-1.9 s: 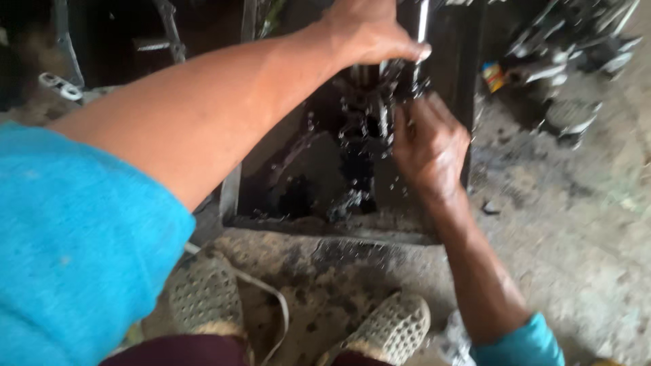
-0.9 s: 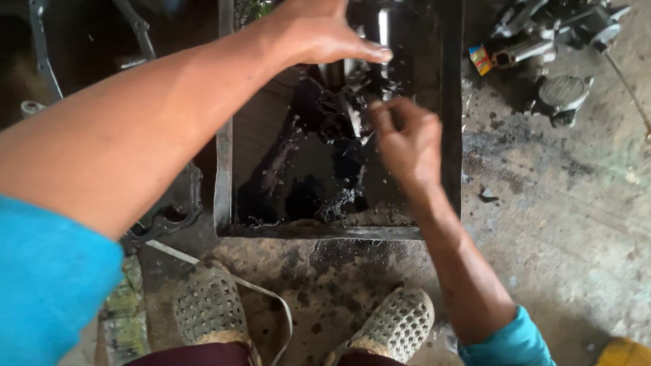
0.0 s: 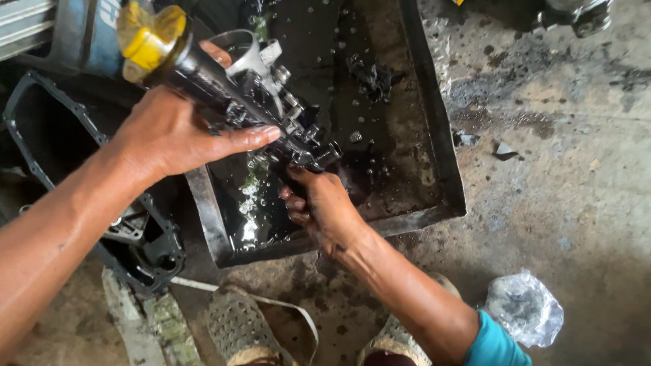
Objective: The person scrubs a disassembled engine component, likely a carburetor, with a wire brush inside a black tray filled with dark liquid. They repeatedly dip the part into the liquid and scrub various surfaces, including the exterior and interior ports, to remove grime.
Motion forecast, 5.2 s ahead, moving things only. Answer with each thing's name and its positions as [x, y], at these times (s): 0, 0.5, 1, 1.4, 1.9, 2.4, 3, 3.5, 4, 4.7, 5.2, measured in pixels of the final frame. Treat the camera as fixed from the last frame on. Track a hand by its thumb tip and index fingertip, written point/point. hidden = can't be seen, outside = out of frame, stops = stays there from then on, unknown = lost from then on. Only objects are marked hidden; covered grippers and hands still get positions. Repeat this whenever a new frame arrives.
metal engine housing with yellow cap: [242, 102] [249, 99] [253, 95] [238, 96] [238, 85] [252, 64] [260, 62] [259, 59] [256, 61] [265, 62] [248, 68]
small thin dark scraping tool: [295, 183] [296, 184] [304, 174] [302, 177] [294, 176] [315, 158] [301, 156] [313, 171] [313, 171] [315, 170] [321, 171]
left hand: [266, 146]/[227, 58] [271, 148]/[237, 52] [275, 144]/[235, 46] [265, 143]/[222, 53] [272, 135]/[239, 61] [281, 92]/[258, 65] [289, 86]/[272, 59] [288, 88]/[265, 64] [285, 87]/[265, 50] [289, 83]/[264, 52] [279, 84]/[251, 68]
right hand: [291, 166]/[286, 179] [293, 167]/[289, 172] [298, 162]/[301, 167] [297, 162]/[298, 173] [293, 164]/[291, 177] [303, 149]/[297, 166] [301, 143]/[298, 166] [309, 151]/[302, 164] [312, 156]/[307, 171] [319, 156]/[316, 171] [324, 159]/[314, 168]

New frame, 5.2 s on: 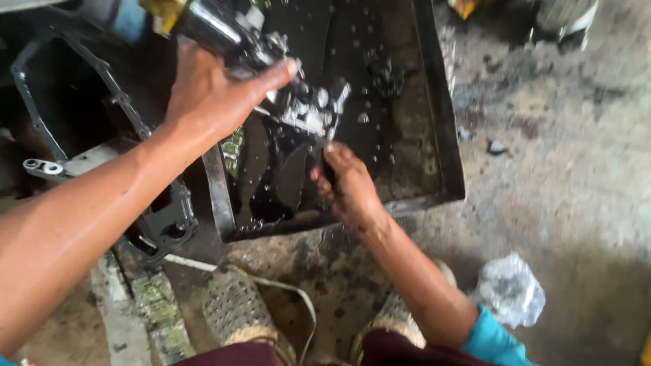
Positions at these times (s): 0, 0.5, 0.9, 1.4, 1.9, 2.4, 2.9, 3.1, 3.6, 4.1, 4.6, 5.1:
metal engine housing with yellow cap: [259, 59] [251, 86] [252, 90] [256, 95] [256, 88] [250, 92] [258, 94] [257, 92] [248, 92] [250, 87] [249, 77] [262, 66]
small thin dark scraping tool: [328, 161] [342, 131] [340, 142] [337, 142] [326, 140] [340, 140] [336, 140] [329, 140] [363, 136] [346, 122] [340, 114] [343, 114]
left hand: [288, 73]/[262, 59] [282, 80]/[253, 112] [289, 84]/[258, 117] [294, 89]/[259, 117] [295, 82]/[269, 104] [288, 91]/[265, 129] [297, 89]/[276, 121] [298, 84]/[279, 103] [292, 89]/[267, 127] [294, 83]/[272, 124] [289, 75]/[271, 111] [308, 73]/[259, 118]
right hand: [330, 149]/[321, 158] [345, 135]/[341, 136] [346, 132]/[335, 141] [343, 131]/[328, 146] [327, 134]/[313, 151] [344, 130]/[331, 143] [343, 128]/[328, 145] [333, 130]/[319, 147] [362, 145]/[362, 130] [353, 127]/[347, 118] [344, 128]/[340, 118] [341, 125]/[341, 118]

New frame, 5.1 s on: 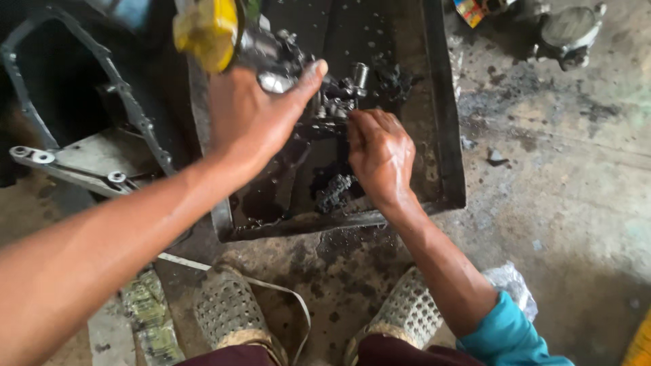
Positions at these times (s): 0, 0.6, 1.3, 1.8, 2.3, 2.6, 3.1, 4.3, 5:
metal engine housing with yellow cap: [275, 61] [275, 55] [279, 47] [278, 49] [270, 45] [273, 49] [274, 50] [267, 47] [288, 29]
black oily scrubbing rag: [393, 83] [393, 83] [393, 83] [393, 83] [393, 83] [393, 83] [393, 83] [387, 90] [391, 129]
small thin dark scraping tool: [351, 114] [339, 115] [332, 121] [331, 119] [332, 116] [332, 117] [321, 117] hidden hidden
left hand: [321, 70]/[268, 114] [310, 74]/[275, 79] [310, 71]/[280, 68] [310, 74]/[286, 58] [307, 76]/[286, 63] [312, 77]/[297, 55] [308, 76]/[292, 60] [299, 68]/[286, 43] [319, 43]/[296, 27]
right hand: [349, 124]/[349, 117] [343, 120]/[341, 114] [343, 127]/[337, 118] [332, 124]/[336, 116] [328, 123]/[332, 116] [329, 119]/[333, 113] [329, 126]/[326, 120] [384, 111]/[390, 103] [387, 130]/[391, 107]

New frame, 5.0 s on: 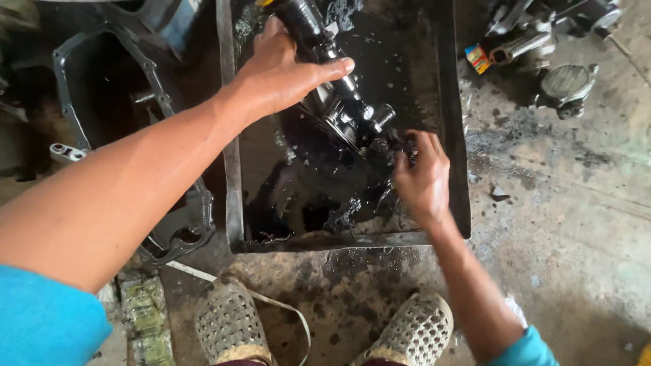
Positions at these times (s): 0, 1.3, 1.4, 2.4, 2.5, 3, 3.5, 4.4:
metal engine housing with yellow cap: [323, 56] [350, 55] [367, 68] [350, 68] [350, 64] [350, 60] [355, 59] [373, 53]
black oily scrubbing rag: [404, 147] [390, 136] [388, 137] [402, 144] [382, 155] [398, 116] [428, 81] [390, 93]
left hand: [350, 69]/[329, 56] [374, 78]/[335, 12] [387, 102]/[377, 37] [366, 75]/outside [369, 73]/outside [379, 56]/outside [382, 53]/outside [399, 45]/[354, 41]
right hand: [399, 151]/[403, 131] [393, 146]/[387, 103] [395, 154]/[391, 120] [396, 159]/[404, 118] [378, 178]/[381, 138] [403, 137]/[404, 103] [423, 91]/[413, 85] [383, 103]/[386, 84]

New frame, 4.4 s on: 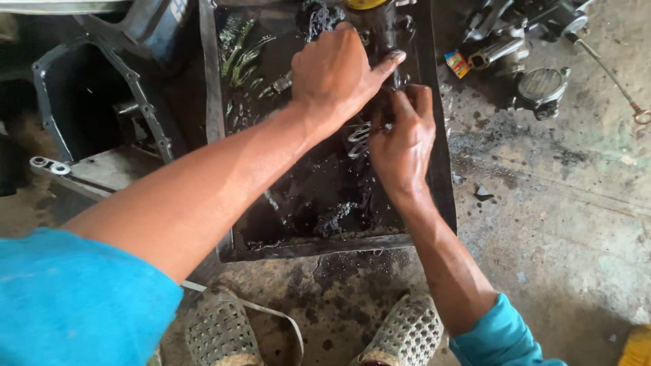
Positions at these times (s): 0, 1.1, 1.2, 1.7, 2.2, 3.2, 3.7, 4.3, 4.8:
metal engine housing with yellow cap: [374, 66] [387, 78] [372, 68] [353, 61] [362, 55] [363, 56] [367, 55] [366, 60] [373, 62]
black oily scrubbing rag: [392, 104] [412, 127] [415, 162] [390, 158] [384, 115] [371, 120] [360, 148] [360, 139] [366, 137]
left hand: [399, 59]/[356, 55] [396, 81]/[358, 53] [391, 68]/[350, 52] [359, 53]/[327, 48] [364, 60]/[333, 49] [363, 53]/[333, 45] [371, 65]/[345, 41] [372, 62]/[344, 41] [377, 60]/[344, 32]
right hand: [384, 113]/[388, 96] [404, 154]/[402, 129] [413, 174]/[410, 150] [391, 164]/[391, 149] [378, 129]/[382, 113] [357, 145]/[372, 93] [339, 126]/[354, 88] [345, 118]/[341, 97] [352, 137]/[366, 92]

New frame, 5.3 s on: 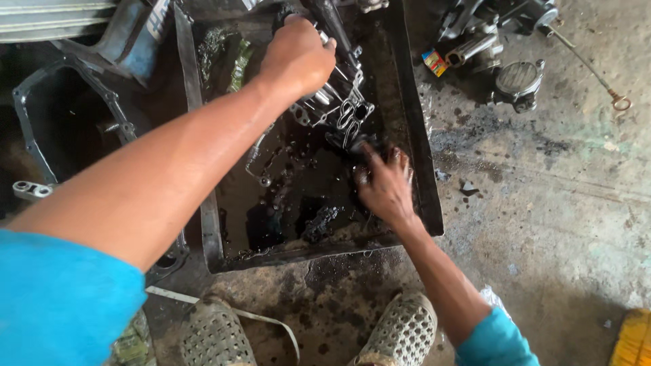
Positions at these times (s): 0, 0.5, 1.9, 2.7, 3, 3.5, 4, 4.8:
metal engine housing with yellow cap: [331, 63] [330, 58] [326, 67] [323, 70] [326, 74] [341, 70] [346, 68] [359, 52]
black oily scrubbing rag: [364, 150] [364, 115] [355, 125] [392, 164] [378, 153] [381, 196] [390, 169] [392, 137]
left hand: [330, 43]/[296, 33] [329, 60]/[300, 40] [356, 81]/[331, 59] [356, 84]/[326, 60] [355, 91]/[331, 72] [368, 99]/[352, 76] [369, 96]/[354, 88] [381, 80]/[369, 60]
right hand: [360, 174]/[365, 144] [371, 137]/[371, 113] [350, 133]/[347, 114] [385, 161]/[390, 155] [379, 156]/[382, 140] [362, 200]/[382, 185] [378, 177]/[383, 158] [374, 129]/[377, 115]

